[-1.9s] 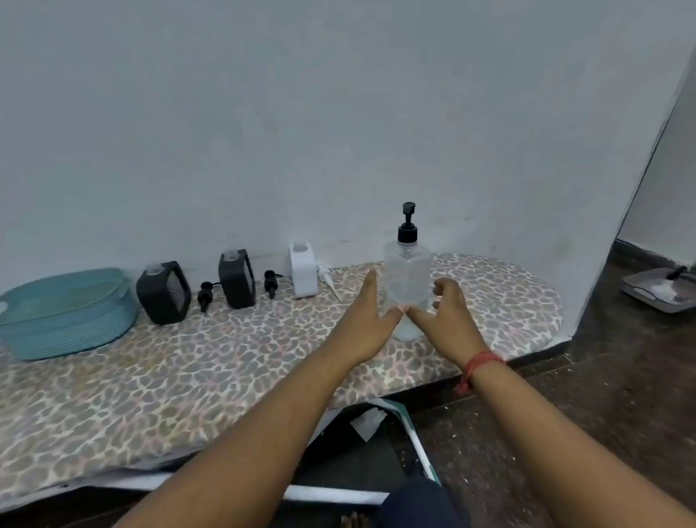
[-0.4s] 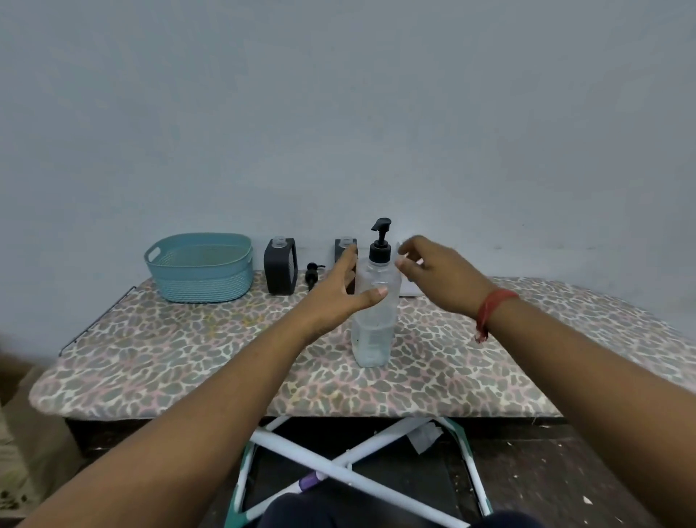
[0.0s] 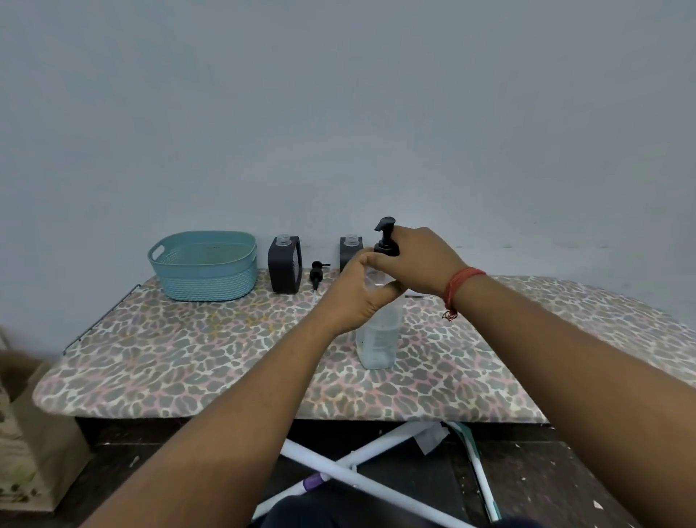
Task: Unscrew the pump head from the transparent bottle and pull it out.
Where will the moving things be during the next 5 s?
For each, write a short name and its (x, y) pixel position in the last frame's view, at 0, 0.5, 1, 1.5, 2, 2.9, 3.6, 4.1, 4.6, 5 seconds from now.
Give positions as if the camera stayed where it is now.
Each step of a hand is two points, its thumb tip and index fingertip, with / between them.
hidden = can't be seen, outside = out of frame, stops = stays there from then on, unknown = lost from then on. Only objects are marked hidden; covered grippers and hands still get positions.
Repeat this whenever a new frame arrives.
black pump head with long tube: (386, 242) (390, 242) (383, 240) (383, 240) (382, 239) (383, 241) (382, 242) (383, 242) (452, 152) (519, 131)
left hand: (410, 281)/(395, 254) (401, 285)/(390, 235) (400, 276)/(379, 246) (401, 279)/(380, 246) (400, 279)/(378, 246) (400, 277)/(381, 250) (402, 277)/(377, 245) (402, 278)/(378, 248) (405, 283)/(380, 249) (399, 262)/(366, 206)
right hand: (365, 254)/(387, 259) (373, 257)/(370, 258) (371, 254)/(367, 240) (374, 251)/(383, 242) (372, 246)/(383, 227) (374, 252)/(386, 236) (376, 255)/(387, 233) (373, 252)/(382, 240) (445, 151)/(446, 146) (513, 123)/(506, 129)

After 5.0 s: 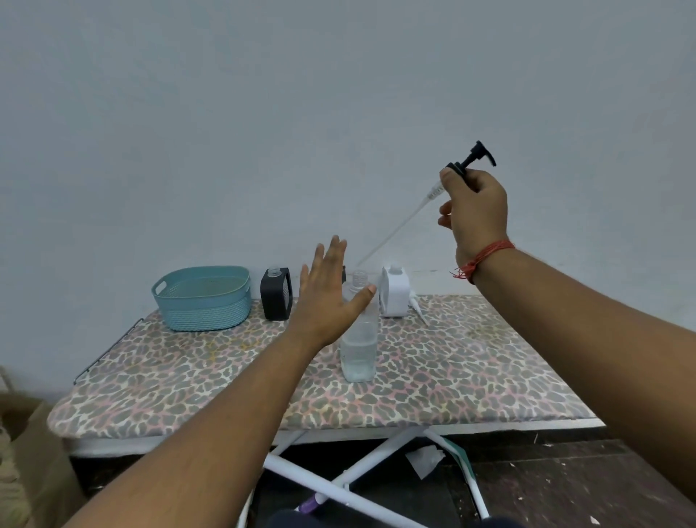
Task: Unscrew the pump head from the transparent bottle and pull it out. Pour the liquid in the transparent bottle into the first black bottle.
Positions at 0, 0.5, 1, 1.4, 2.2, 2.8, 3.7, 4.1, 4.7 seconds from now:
black pump head with long tube: (454, 175) (520, 196) (490, 306) (483, 333) stops
black square bottle: (276, 294) (276, 294) (276, 294) (276, 294) (276, 294) (276, 294) (276, 294) (276, 292) (284, 327)
left hand: (370, 283)/(341, 237) (470, 314)/(454, 252) (488, 358)/(473, 315) (486, 363)/(471, 326) (457, 336)/(437, 282) (331, 296)/(310, 252) (266, 288)/(252, 285) (272, 289)/(279, 285) (281, 330)/(285, 313)
right hand: (448, 170)/(445, 174) (512, 193)/(507, 198) (486, 306)/(497, 312) (476, 329)/(488, 332) (442, 297)/(465, 285) (354, 260)/(372, 225) (281, 295)/(290, 285) (280, 310)/(270, 288) (283, 358)/(273, 321)

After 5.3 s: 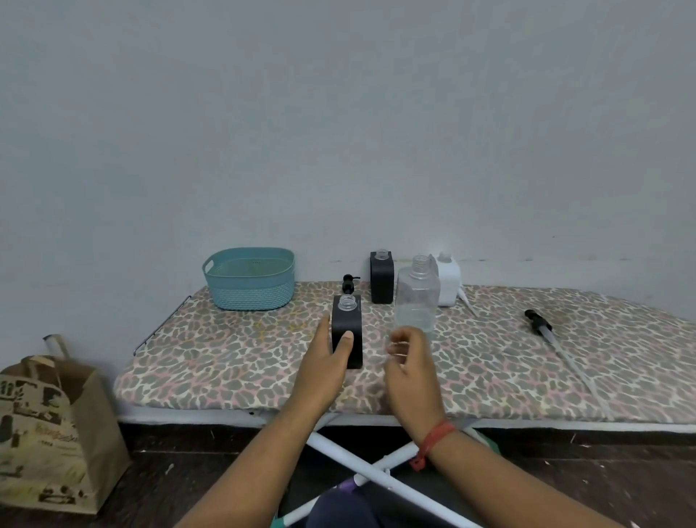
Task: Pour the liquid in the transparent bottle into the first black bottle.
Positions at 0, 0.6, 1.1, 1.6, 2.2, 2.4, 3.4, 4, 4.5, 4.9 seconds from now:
transparent plastic bottle: (415, 308) (415, 308) (408, 300) (402, 298) (397, 295) (395, 295) (401, 287) stops
left hand: (349, 330)/(335, 309) (369, 312)/(328, 277) (371, 318)/(332, 290) (369, 325)/(330, 295) stops
right hand: (391, 360)/(390, 334) (390, 318)/(427, 296) (399, 322)/(418, 288) (411, 322)/(408, 282) (410, 320)/(401, 281) (410, 318)/(401, 280) (415, 307)/(399, 269) stops

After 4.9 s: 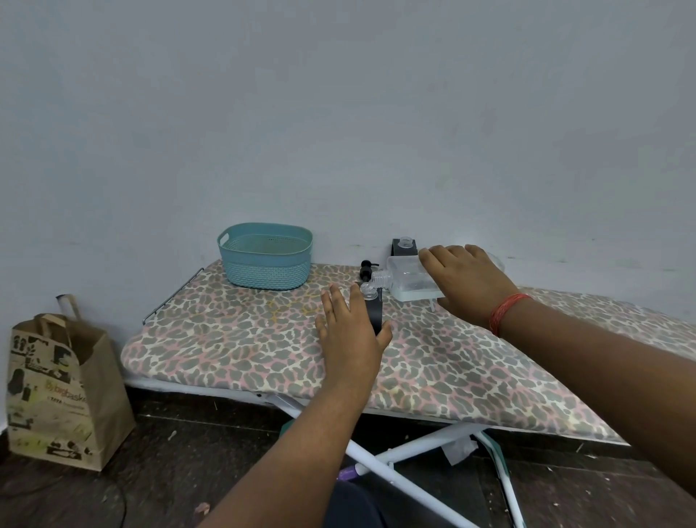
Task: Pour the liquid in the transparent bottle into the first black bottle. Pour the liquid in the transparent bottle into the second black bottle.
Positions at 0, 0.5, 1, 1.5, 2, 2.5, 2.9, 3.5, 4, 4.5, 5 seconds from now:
transparent plastic bottle: (430, 278) (429, 276) (430, 276) (430, 275) (430, 280) (443, 280) (528, 301) (563, 320) stops
left hand: (387, 319)/(350, 282) (388, 320)/(350, 283) (388, 319)/(350, 283) (388, 319)/(350, 281) (389, 318)/(349, 281) (413, 307)/(369, 259) (516, 335)/(479, 278) (529, 353)/(486, 301) (512, 350)/(474, 295) (493, 332)/(448, 281) (433, 263)/(395, 260)
right hand: (443, 299)/(427, 258) (444, 297)/(426, 256) (444, 299)/(427, 256) (445, 297)/(427, 257) (438, 305)/(426, 260) (435, 311)/(452, 277) (503, 311)/(537, 294) (528, 324)/(571, 304) (544, 345)/(600, 323) (510, 350)/(526, 326) (432, 294)/(432, 272)

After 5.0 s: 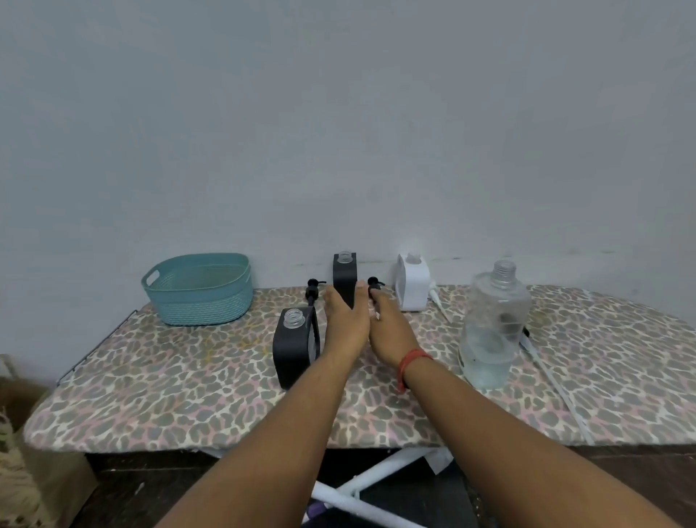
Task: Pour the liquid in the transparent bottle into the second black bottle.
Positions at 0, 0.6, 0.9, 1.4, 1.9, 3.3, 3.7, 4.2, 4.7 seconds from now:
transparent plastic bottle: (495, 327) (495, 327) (495, 327) (495, 327) (495, 327) (446, 308) (445, 306) (446, 304) (452, 299)
black square bottle: (345, 278) (346, 277) (361, 286) (386, 339) (386, 347) (389, 335) stops
left hand: (362, 280)/(329, 280) (349, 273)/(345, 274) (364, 284)/(365, 282) (378, 342)/(370, 330) (397, 344)/(359, 319) (410, 336)/(361, 300) stops
right hand: (369, 311)/(369, 287) (349, 292)/(343, 282) (361, 308)/(357, 287) (400, 385)/(387, 340) (468, 364)/(484, 338) (458, 338)/(453, 287) (458, 336)/(447, 284) (465, 330)/(447, 281) (471, 323)/(447, 278)

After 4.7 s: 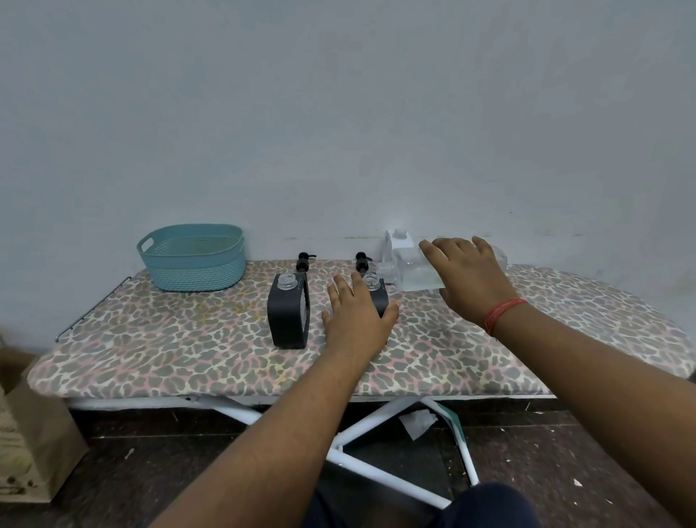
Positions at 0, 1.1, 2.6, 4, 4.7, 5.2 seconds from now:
transparent plastic bottle: (433, 268) (433, 261) (433, 259) (433, 256) (427, 279) (489, 275)
left hand: (394, 302)/(350, 269) (395, 302)/(352, 269) (395, 301)/(352, 270) (394, 302)/(352, 270) (394, 301)/(351, 270) (406, 276)/(367, 239)
right hand: (449, 290)/(429, 248) (453, 278)/(426, 240) (455, 276)/(425, 241) (457, 268)/(424, 238) (435, 303)/(428, 256) (466, 282)/(502, 256)

